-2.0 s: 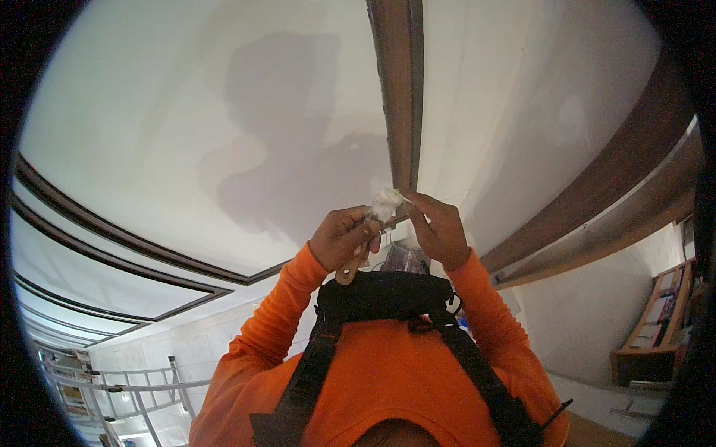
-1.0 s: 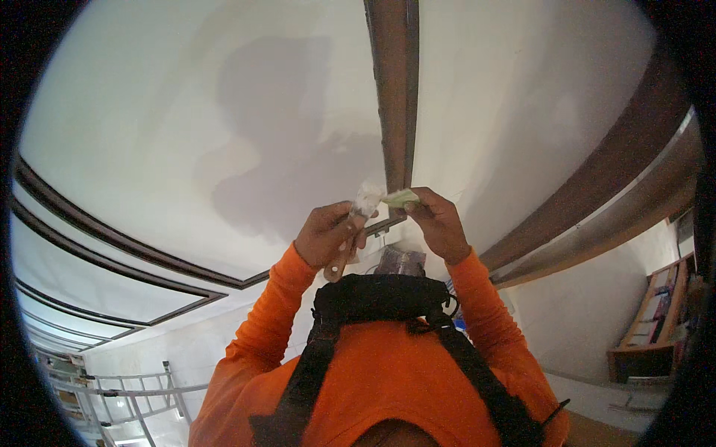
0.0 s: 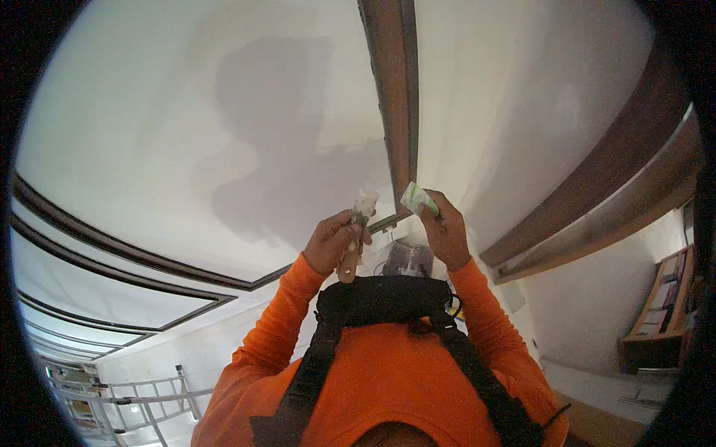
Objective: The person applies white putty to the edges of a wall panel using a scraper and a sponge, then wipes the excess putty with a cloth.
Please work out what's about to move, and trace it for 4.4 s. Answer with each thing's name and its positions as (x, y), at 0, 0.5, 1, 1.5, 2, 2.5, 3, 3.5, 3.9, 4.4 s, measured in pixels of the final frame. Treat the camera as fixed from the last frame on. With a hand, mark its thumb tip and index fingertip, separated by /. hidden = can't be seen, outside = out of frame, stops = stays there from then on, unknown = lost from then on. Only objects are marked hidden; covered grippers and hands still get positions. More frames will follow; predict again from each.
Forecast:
wooden-handled putty knife: (357, 232) (352, 220) (338, 214) (344, 208) (283, 187) (260, 184) (256, 191) (262, 192) stops
small green and white scraper: (420, 200) (398, 193) (362, 192) (368, 207) (397, 224) (394, 171) (392, 164) (390, 174) (401, 181) (401, 161)
left hand: (358, 227)/(370, 221) (350, 220)/(364, 204) (339, 217)/(357, 206) (342, 211)/(355, 206) (285, 187)/(296, 178) (258, 181)/(271, 171) (251, 190)/(266, 177) (260, 188)/(276, 178) (256, 194)/(276, 179) (258, 193)/(279, 183)
right hand: (423, 206)/(420, 192) (404, 206)/(401, 189) (368, 213)/(366, 193) (374, 216)/(374, 203) (395, 228)/(400, 225) (386, 179)/(395, 180) (381, 170)/(393, 168) (386, 185)/(394, 174) (397, 186)/(409, 181) (397, 164)/(397, 163)

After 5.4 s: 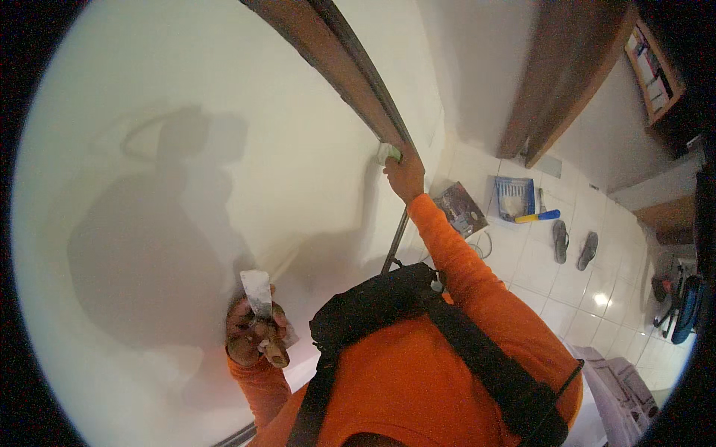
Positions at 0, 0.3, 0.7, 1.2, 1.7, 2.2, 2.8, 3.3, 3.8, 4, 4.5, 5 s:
small green and white scraper: (388, 154) (366, 117) (361, 110) (348, 100) (375, 132) (352, 82) (358, 109) (342, 106) (376, 125) (366, 99) (380, 115) (346, 107)
left hand: (259, 323)/(265, 286) (263, 325)/(272, 284) (258, 319)/(271, 281) (268, 328)/(291, 300) (264, 333)/(288, 295) (259, 332)/(281, 288) (262, 330)/(277, 281) (254, 327)/(278, 292) (265, 327)/(281, 289) stops
right hand: (393, 155)/(396, 147) (375, 126)/(371, 120) (371, 124)/(370, 107) (351, 120)/(352, 94) (384, 135)/(379, 134) (359, 69)/(352, 80) (364, 122)/(366, 103) (345, 124)/(345, 90) (374, 129)/(375, 127) (363, 100)/(359, 104) (381, 123)/(381, 113) (353, 124)/(353, 91)

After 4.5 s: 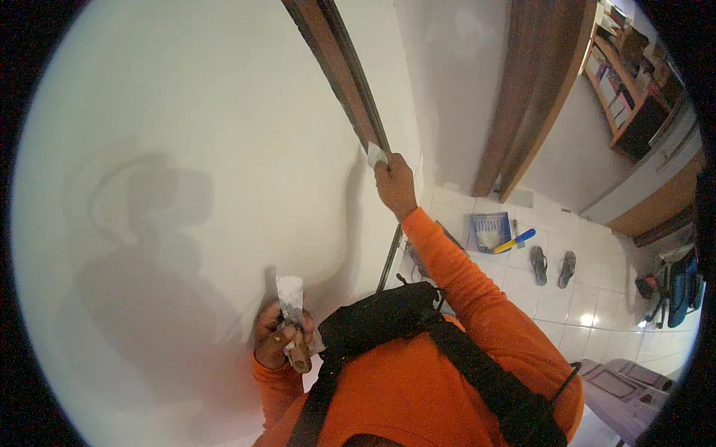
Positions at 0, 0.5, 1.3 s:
small green and white scraper: (377, 155) (350, 147) (361, 133)
right hand: (378, 162)/(377, 154) (355, 162)/(357, 134) (366, 133)/(362, 141)

